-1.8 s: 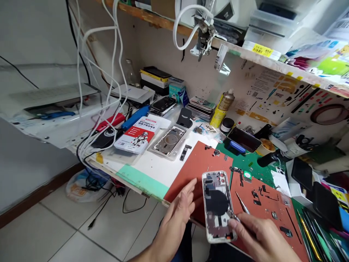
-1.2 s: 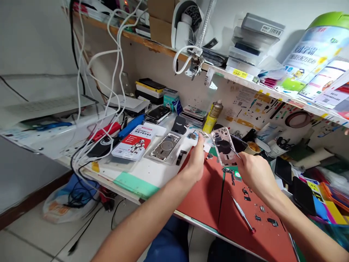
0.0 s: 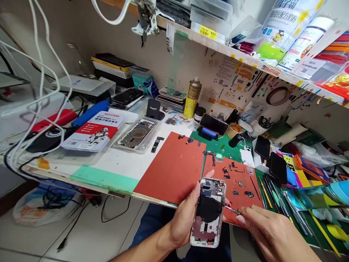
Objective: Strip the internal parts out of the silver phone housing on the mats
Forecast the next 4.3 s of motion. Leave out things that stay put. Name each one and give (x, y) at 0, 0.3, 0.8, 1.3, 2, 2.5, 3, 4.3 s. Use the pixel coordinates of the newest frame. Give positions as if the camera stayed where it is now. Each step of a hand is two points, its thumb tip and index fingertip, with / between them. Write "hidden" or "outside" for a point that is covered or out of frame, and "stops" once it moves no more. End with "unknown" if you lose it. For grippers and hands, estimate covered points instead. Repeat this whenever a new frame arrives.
silver phone housing: (209, 213) (207, 213) (205, 220) (205, 217) (198, 218) (197, 213) (192, 204) (197, 199)
black and copper wireless charging coil: (209, 209) (207, 210) (205, 214) (204, 212) (200, 210) (199, 206) (193, 195) (200, 201)
long metal tweezers: (234, 211) (231, 210) (223, 201) (219, 198) (214, 201) (219, 198) (264, 198) (278, 206)
left hand: (197, 180)/(205, 174) (197, 182)/(208, 175) (198, 182)/(217, 183) (199, 180)/(219, 184) (199, 208)/(204, 183) (203, 216)/(196, 176) (195, 198)/(181, 165) (192, 207)/(172, 173)
right hand: (243, 218)/(242, 230) (238, 212)/(244, 229) (229, 203)/(238, 215) (226, 199)/(236, 213) (219, 201)/(226, 214) (223, 200)/(232, 214) (269, 211)/(265, 212) (211, 200)/(204, 191)

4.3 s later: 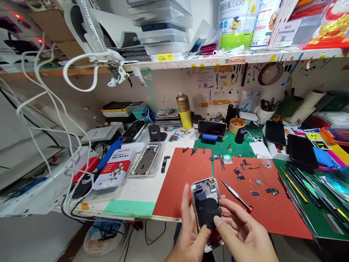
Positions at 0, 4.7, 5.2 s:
silver phone housing: (208, 211) (210, 215) (199, 232)
black and copper wireless charging coil: (210, 213) hidden (224, 216)
left hand: (204, 221)/(181, 189) (216, 235)/(201, 184) (191, 215)/(205, 217)

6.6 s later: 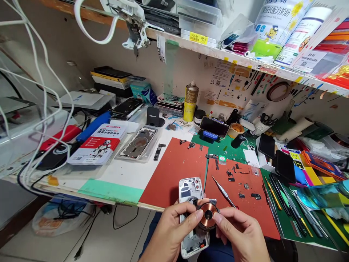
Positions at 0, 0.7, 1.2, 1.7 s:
silver phone housing: (193, 217) (189, 215) (187, 212) (156, 217)
black and copper wireless charging coil: (208, 215) (207, 209) (205, 206) (194, 188)
left hand: (206, 211)/(202, 222) (200, 208)/(201, 219) (199, 206)/(201, 216) (146, 198)/(161, 208)
right hand: (214, 217)/(211, 218) (214, 203)/(210, 210) (212, 203)/(207, 207) (198, 184)/(197, 186)

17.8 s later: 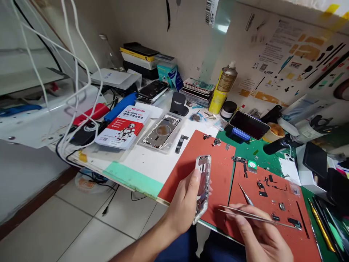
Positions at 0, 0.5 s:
left hand: (195, 168)/(209, 185) (203, 171)/(216, 182)

